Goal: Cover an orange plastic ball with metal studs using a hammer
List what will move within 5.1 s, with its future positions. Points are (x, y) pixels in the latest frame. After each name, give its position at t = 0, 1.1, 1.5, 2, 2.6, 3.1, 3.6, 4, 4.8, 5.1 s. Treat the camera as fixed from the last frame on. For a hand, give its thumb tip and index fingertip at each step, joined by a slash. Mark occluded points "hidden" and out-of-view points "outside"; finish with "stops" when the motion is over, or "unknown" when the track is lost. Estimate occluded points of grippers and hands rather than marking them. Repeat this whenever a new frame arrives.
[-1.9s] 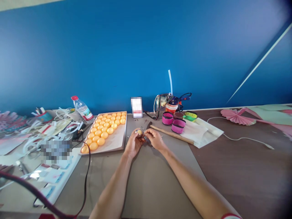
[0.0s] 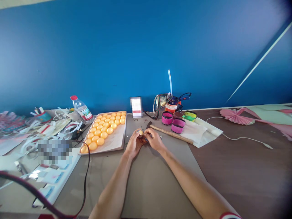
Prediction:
orange ball with metal studs: (141, 133) (141, 134) (142, 134) (137, 132) (137, 133) (134, 133) (133, 133) (134, 133) stops
wooden-handled hammer: (169, 134) (169, 134) (169, 134) (169, 134) (170, 133) (157, 131) (155, 131) (156, 131) (169, 131) (168, 133)
left hand: (139, 132)/(141, 130) (140, 134)/(142, 132) (141, 135)/(143, 132) (136, 131)/(139, 130) (134, 130)/(141, 131) (129, 129)/(136, 133) (129, 129)/(134, 135) (129, 129)/(135, 134) (132, 131)/(134, 127) (133, 132)/(135, 127)
right hand: (146, 134)/(145, 135) (143, 135)/(145, 136) (144, 135)/(145, 136) (151, 133)/(149, 130) (162, 131)/(159, 127) (154, 130)/(150, 129) (152, 132)/(149, 129) (152, 131)/(148, 129) (160, 130)/(157, 127) (159, 130)/(156, 129)

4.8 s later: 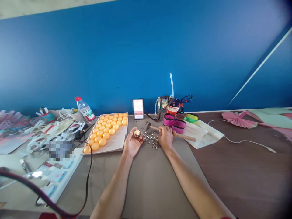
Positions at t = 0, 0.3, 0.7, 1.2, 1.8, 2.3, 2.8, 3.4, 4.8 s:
right hand: (162, 131)/(159, 129) (161, 132)/(158, 131) (145, 140)/(146, 135) (148, 138)/(147, 139) (151, 137)/(148, 137) (150, 135)/(148, 137) (149, 136)/(148, 138) (149, 136)/(147, 139) (150, 134)/(148, 135)

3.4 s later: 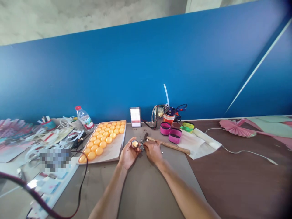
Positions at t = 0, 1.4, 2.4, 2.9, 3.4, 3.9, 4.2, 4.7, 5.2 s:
left hand: (132, 142)/(136, 137) (134, 142)/(137, 139) (132, 140)/(139, 142) (135, 141)/(140, 142) (134, 141)/(140, 144) (135, 141)/(140, 145) stops

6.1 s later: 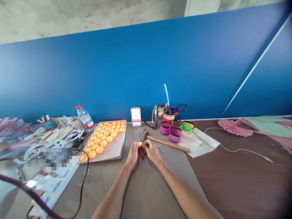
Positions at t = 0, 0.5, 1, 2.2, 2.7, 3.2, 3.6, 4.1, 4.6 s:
left hand: (138, 142)/(142, 145) (131, 139)/(137, 143) (132, 139)/(138, 143) (135, 139)/(140, 142) (136, 140)/(140, 144) stops
right hand: (143, 145)/(144, 147) (149, 145)/(148, 142) (150, 143)/(148, 145) (144, 144)/(143, 144) stops

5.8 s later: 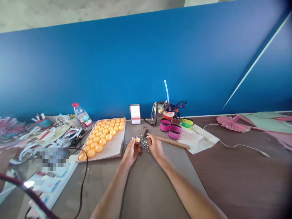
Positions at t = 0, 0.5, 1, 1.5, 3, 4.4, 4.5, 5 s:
left hand: (134, 138)/(139, 142) (134, 137)/(139, 142) (135, 137)/(139, 141) (136, 138)/(141, 142) (138, 140)/(140, 142) (140, 141)/(140, 141) (140, 141)/(140, 141) (135, 138)/(139, 141)
right hand: (150, 139)/(147, 139) (150, 138)/(147, 139) (150, 136)/(149, 137) (145, 139)/(144, 138) (143, 143)/(142, 144) (143, 143)/(144, 144) (142, 142)/(144, 144) (156, 139)/(154, 135)

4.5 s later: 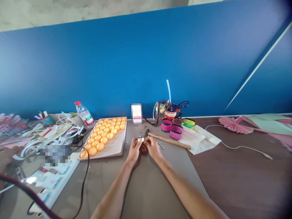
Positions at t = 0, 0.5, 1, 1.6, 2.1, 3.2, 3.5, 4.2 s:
orange ball with metal studs: (141, 139) (139, 138) (137, 139) (133, 139) (132, 139) (133, 138) (134, 138) (135, 139)
wooden-handled hammer: (168, 141) (168, 141) (167, 139) (157, 138) (154, 139) (168, 137) (170, 139) (169, 142)
left hand: (141, 140)/(141, 140) (136, 137)/(140, 140) (133, 136)/(138, 140) (128, 135)/(135, 138) (127, 135)/(133, 140) (128, 135)/(134, 138) (130, 136)/(134, 140) (133, 136)/(136, 139)
right hand: (143, 141)/(145, 143) (157, 138)/(155, 134) (160, 137)/(158, 134) (154, 138)/(150, 135) (152, 138)/(149, 137) (160, 135)/(158, 132) (161, 136)/(159, 135) (146, 144)/(148, 141)

